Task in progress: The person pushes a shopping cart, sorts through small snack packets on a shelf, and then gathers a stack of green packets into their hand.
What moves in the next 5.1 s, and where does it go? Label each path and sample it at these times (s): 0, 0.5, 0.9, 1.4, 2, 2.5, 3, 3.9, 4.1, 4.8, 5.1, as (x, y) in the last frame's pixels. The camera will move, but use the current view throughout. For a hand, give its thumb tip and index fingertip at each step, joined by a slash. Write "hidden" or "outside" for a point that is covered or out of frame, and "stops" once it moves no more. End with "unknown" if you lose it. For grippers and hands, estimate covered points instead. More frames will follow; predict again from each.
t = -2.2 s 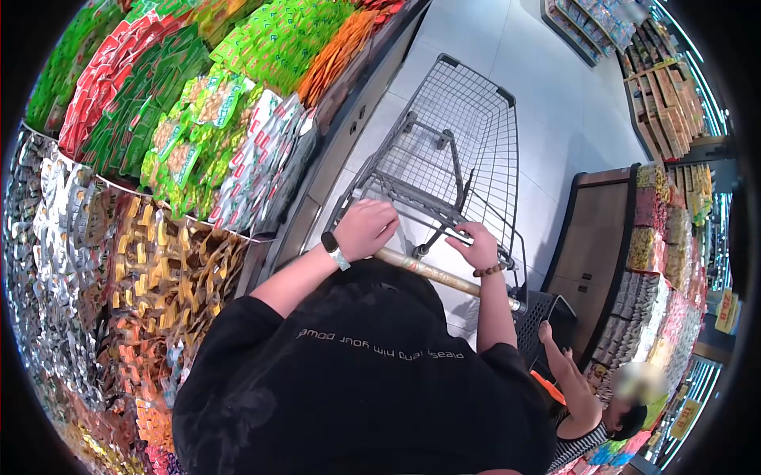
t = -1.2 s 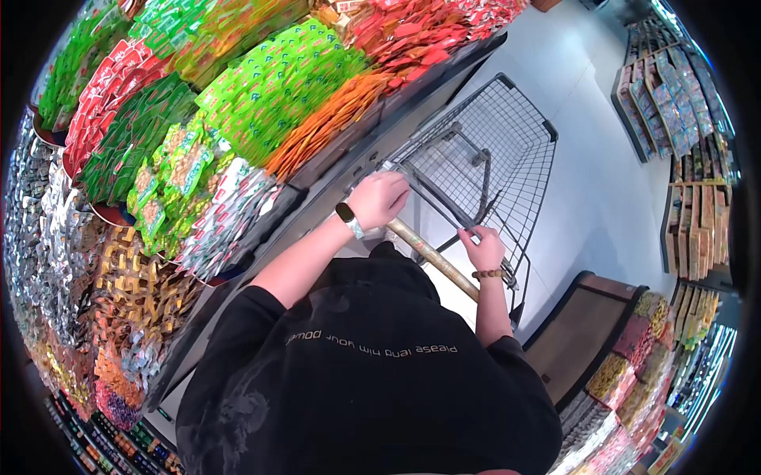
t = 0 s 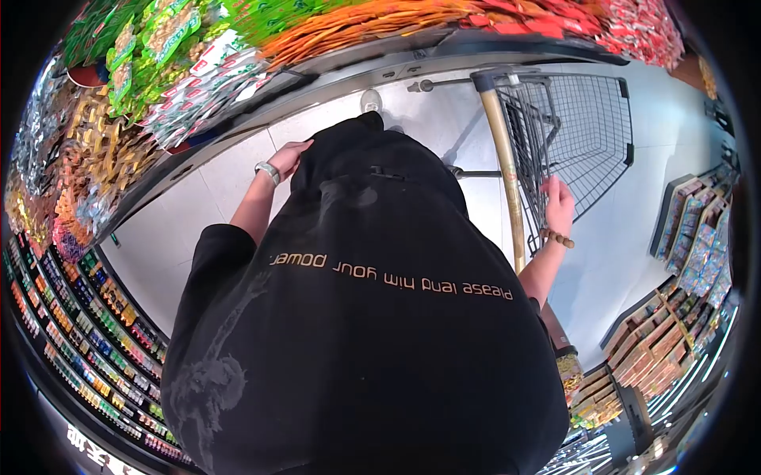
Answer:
wire shopping cart: (556, 145) (559, 126) (556, 122) (554, 116) (575, 83) stops
left hand: (309, 137)/(313, 152) (301, 110)/(301, 119) (214, 111)/(294, 105) (275, 86)/(282, 69) (274, 154)/(376, 110) (261, 36)/(306, 35) outside outside outside outside outside
right hand: (551, 176)/(542, 184) (536, 106)/(542, 124) (534, 104)/(544, 127) (530, 104)/(541, 125) (526, 108)/(534, 124) (488, 47)/(475, 36) outside outside outside outside outside

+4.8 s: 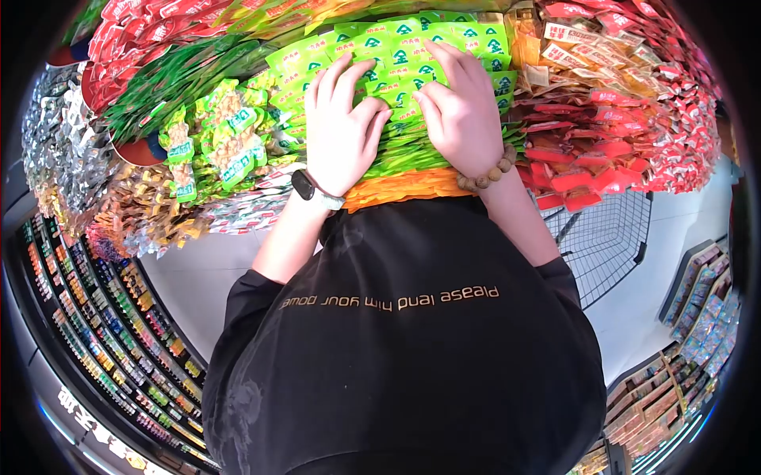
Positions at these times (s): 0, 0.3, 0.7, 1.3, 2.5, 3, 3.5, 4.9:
left hand: (387, 113)/(379, 110) (382, 111)/(378, 108) (318, 140)/(324, 133) (330, 187)/(307, 159) (315, 166)/(314, 159) (328, 166)/(332, 149) (303, 169)/(301, 156) (351, 196)/(344, 167)
right hand: (420, 94)/(430, 93) (420, 99)/(433, 99) (404, 97)/(419, 95) (407, 92)/(411, 86) (359, 144)/(358, 139) (367, 139)/(367, 134) (374, 114)/(368, 108) (362, 118)/(361, 112)

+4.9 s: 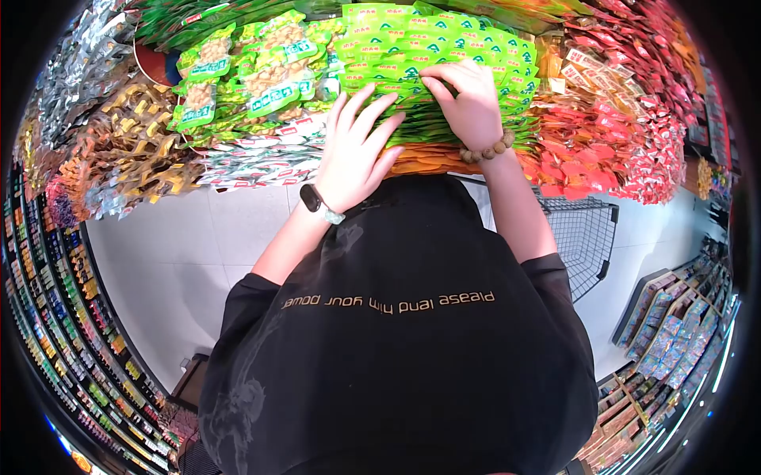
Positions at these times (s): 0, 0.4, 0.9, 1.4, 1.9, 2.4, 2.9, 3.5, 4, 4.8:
left hand: (395, 148)/(402, 115) (389, 130)/(404, 106) (389, 128)/(404, 106) (394, 114)/(399, 90) (421, 86)/(409, 41) (442, 69)/(450, 51) (502, 58)/(506, 51) (493, 67)/(489, 56) (460, 60)/(462, 53) (478, 52)/(471, 45)
right hand: (423, 80)/(424, 75) (426, 86)/(425, 81) (430, 82)/(427, 75) (422, 32)/(415, 22) (407, 25)/(413, 19) (487, 160)/(488, 156) (492, 162)/(492, 159) (490, 155)/(490, 151) stops

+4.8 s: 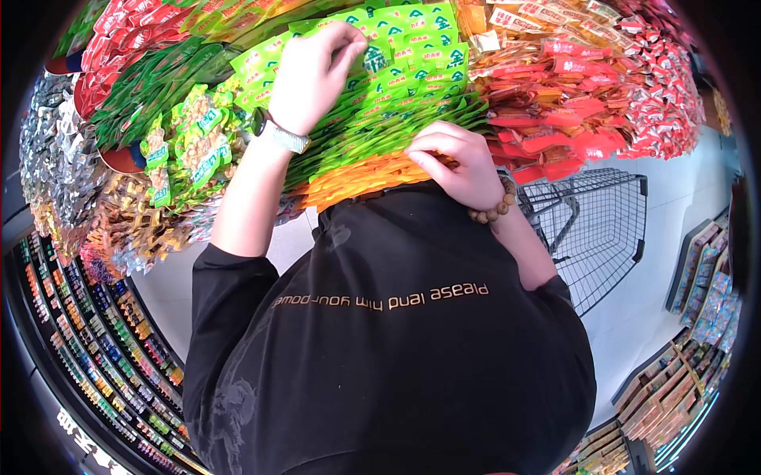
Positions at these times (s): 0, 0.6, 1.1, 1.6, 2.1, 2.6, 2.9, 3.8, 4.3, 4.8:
stack of green snack packets: (364, 62) (360, 51) (419, 132) (451, 158) (491, 182) (485, 176) (485, 175) (472, 167) (472, 165) (485, 166)
small bunch of green snack packets: hidden hidden hidden hidden hidden hidden hidden hidden (378, 81) (359, 90)
left hand: (361, 48)/(354, 42) (347, 31)/(350, 21) (389, 101)/(394, 84) (406, 48)/(408, 38) (402, 54)/(406, 45) (424, 118)/(421, 107) (421, 111)/(416, 104) (377, 125)/(366, 109) (395, 117)/(387, 108) (313, 85)/(307, 90)
right hand: (414, 157)/(411, 152) (427, 148)/(425, 145) (462, 174)/(434, 83) (473, 148)/(429, 111) (524, 188)/(477, 139) (520, 183)/(469, 133) (516, 185)/(469, 131) (480, 172)/(446, 130) (480, 167)/(447, 131) (503, 166)/(468, 116)

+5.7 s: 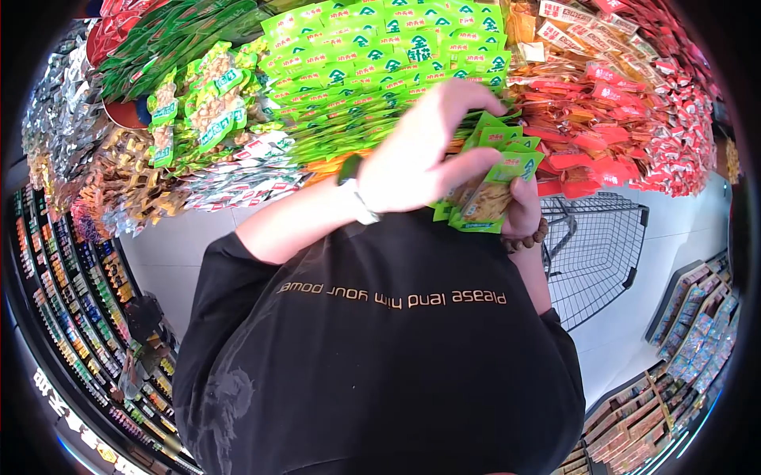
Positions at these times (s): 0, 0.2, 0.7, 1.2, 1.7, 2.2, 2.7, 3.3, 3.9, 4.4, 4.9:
stack of green snack packets: (492, 184) (490, 175) (486, 169) (487, 172) (508, 190) (473, 173) (484, 186) (503, 182) (504, 178) (487, 180) (488, 179)
small bunch of green snack packets: hidden hidden (366, 113) (379, 116) (392, 93) (441, 156) hidden hidden hidden hidden hidden
small bunch of green snack packets: hidden hidden hidden hidden hidden hidden hidden (360, 84) (358, 80) (422, 168) hidden
left hand: (482, 158)/(497, 114) (371, 125)/(357, 113) (367, 129)/(361, 118) (340, 120)/(342, 116) (347, 43)/(344, 38) (436, 68)/(450, 61) (501, 168)/(487, 95) (370, 107)/(368, 100) (329, 65)/(328, 57) (430, 117)/(437, 107) (427, 64)/(423, 48)
right hand: (518, 182)/(489, 135) (524, 180)/(481, 127) (518, 167)/(480, 115) (509, 169)/(483, 125) (564, 179)/(507, 122) (523, 189)/(496, 107) (522, 196)/(487, 123) (542, 155)/(489, 124) (553, 157)/(504, 114) (551, 163)/(476, 118) unknown

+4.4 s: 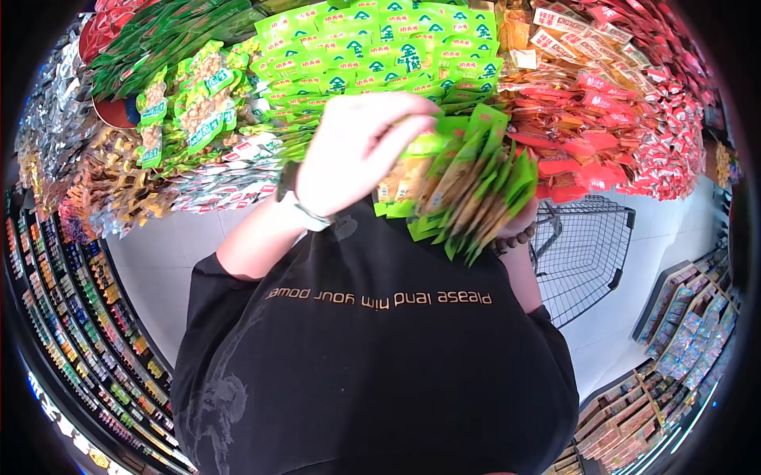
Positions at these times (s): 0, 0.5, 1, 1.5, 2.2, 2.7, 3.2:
left hand: (422, 123)/(429, 113) (420, 70)/(417, 53) (387, 97)/(413, 79) (409, 99)/(426, 92) (417, 84)/(430, 74) (328, 114)/(331, 91) (284, 113)/(280, 86)

